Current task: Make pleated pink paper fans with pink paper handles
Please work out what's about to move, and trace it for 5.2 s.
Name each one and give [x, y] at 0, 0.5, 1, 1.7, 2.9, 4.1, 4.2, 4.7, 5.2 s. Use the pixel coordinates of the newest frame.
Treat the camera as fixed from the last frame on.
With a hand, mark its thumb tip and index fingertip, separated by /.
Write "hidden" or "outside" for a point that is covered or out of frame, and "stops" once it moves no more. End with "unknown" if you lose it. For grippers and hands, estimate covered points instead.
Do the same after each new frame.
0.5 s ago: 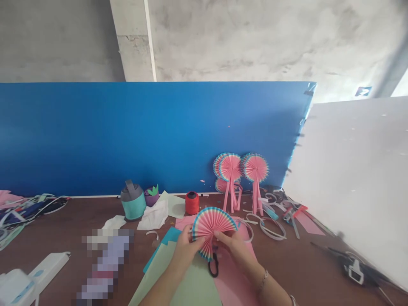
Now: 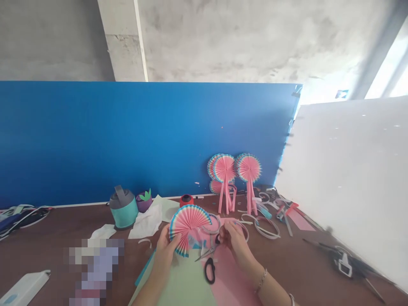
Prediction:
pleated pink paper fan with blue rim, no handle: [190, 229] [192, 228] [197, 235] [195, 240] [185, 231] [201, 266] [200, 264] [182, 245] [171, 250]
black-handled scissors: [210, 254] [210, 254] [210, 254] [210, 254] [210, 254] [210, 254] [210, 254] [210, 254] [216, 234]
thin white tape ring: [238, 230] [238, 230] [238, 230] [238, 230] [238, 230] hidden hidden hidden [248, 230]
left hand: [181, 231]/[177, 223] [186, 234]/[182, 227] [193, 239]/[191, 229] [190, 240]/[190, 231] [177, 232]/[176, 222] [205, 290]/[207, 249] [199, 279]/[207, 255] [178, 249]/[188, 235] [185, 254]/[195, 244]
right hand: [223, 221]/[225, 233] [212, 232]/[215, 239] [211, 250]/[202, 244] [213, 240]/[201, 234] [215, 233]/[215, 242] [227, 234]/[227, 236] [229, 237]/[228, 237] [236, 231]/[229, 224] [232, 235]/[226, 232]

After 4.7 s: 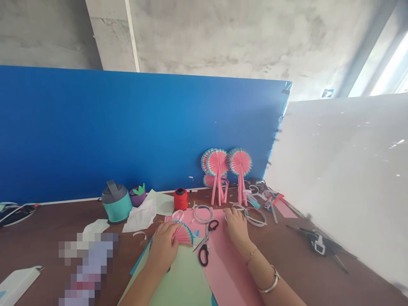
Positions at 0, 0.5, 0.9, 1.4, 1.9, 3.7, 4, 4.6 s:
pleated pink paper fan with blue rim, no handle: [176, 236] [166, 241] [166, 244] [160, 243] stops
pink paper sheet: [221, 257] [221, 257] [221, 257] [221, 257] [219, 257] [210, 211] [221, 211] [213, 247]
black-handled scissors: [207, 239] [208, 221] [201, 227] [196, 233] [196, 233] [196, 233] [196, 233] hidden
left hand: [172, 239]/[182, 227] [179, 244]/[189, 235] [202, 263]/[204, 239] [203, 267]/[203, 243] [202, 267]/[202, 243] [181, 233]/[188, 224] [211, 264]/[215, 245] unknown
right hand: [228, 221]/[221, 215] [224, 225]/[218, 222] [211, 230]/[207, 232] [216, 225]/[218, 216] [215, 227]/[217, 219] [229, 188]/[230, 187] [230, 199]/[228, 203] [226, 210]/[224, 209]

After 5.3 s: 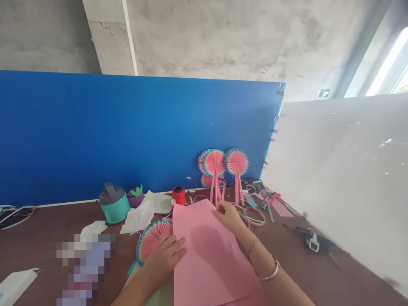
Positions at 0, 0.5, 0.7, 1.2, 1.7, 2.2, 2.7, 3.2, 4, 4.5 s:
pink paper sheet: [205, 255] [203, 235] [201, 213] [196, 227] [196, 228] [196, 226] [194, 224] stops
left hand: [179, 254]/[186, 254] [179, 248]/[193, 233] [170, 232]/[185, 220] [192, 276]/[193, 265] [195, 244]/[200, 249] [146, 220]/[140, 213] [155, 231]/[154, 215] [149, 231]/[147, 247] [185, 269]/[182, 271] [178, 260]/[177, 268]
right hand: [215, 213]/[217, 215] [220, 276]/[202, 242] [219, 251]/[209, 249] [216, 264]/[203, 258] [206, 269]/[196, 263] [208, 262]/[195, 254] [199, 260]/[192, 251] [201, 260]/[192, 252] [203, 262]/[198, 257] [219, 255]/[221, 257]

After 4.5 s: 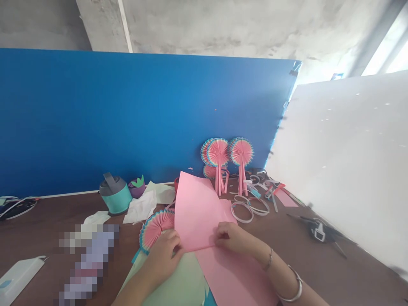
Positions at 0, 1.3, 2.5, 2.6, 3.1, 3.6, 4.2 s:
left hand: [182, 248]/[181, 256] [182, 249]/[183, 252] [187, 244]/[186, 250] [186, 244]/[186, 250] [183, 241]/[184, 247] [182, 246]/[197, 238] [180, 251]/[198, 246]
right hand: [222, 243]/[225, 245] [228, 243]/[230, 242] [211, 244]/[208, 244] [212, 242]/[209, 245] [212, 238]/[214, 244] [212, 239]/[219, 240] [226, 237]/[236, 231]

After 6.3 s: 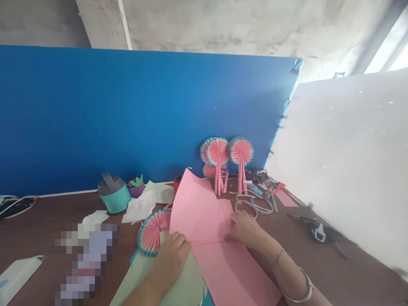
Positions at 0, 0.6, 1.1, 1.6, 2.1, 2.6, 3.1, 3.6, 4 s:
left hand: [187, 246]/[191, 250] [186, 247]/[189, 252] [180, 243]/[182, 251] [176, 242]/[180, 247] [176, 244]/[182, 238] [180, 247]/[198, 243] [172, 253]/[181, 256] [163, 248]/[173, 242] [183, 242]/[190, 242]
right hand: [226, 236]/[232, 230] [211, 243]/[208, 247] [211, 237]/[209, 243] [213, 231]/[216, 238] [214, 234]/[216, 237] [221, 232]/[222, 234] [230, 230]/[231, 233] [231, 229]/[228, 229] [222, 237]/[212, 237]

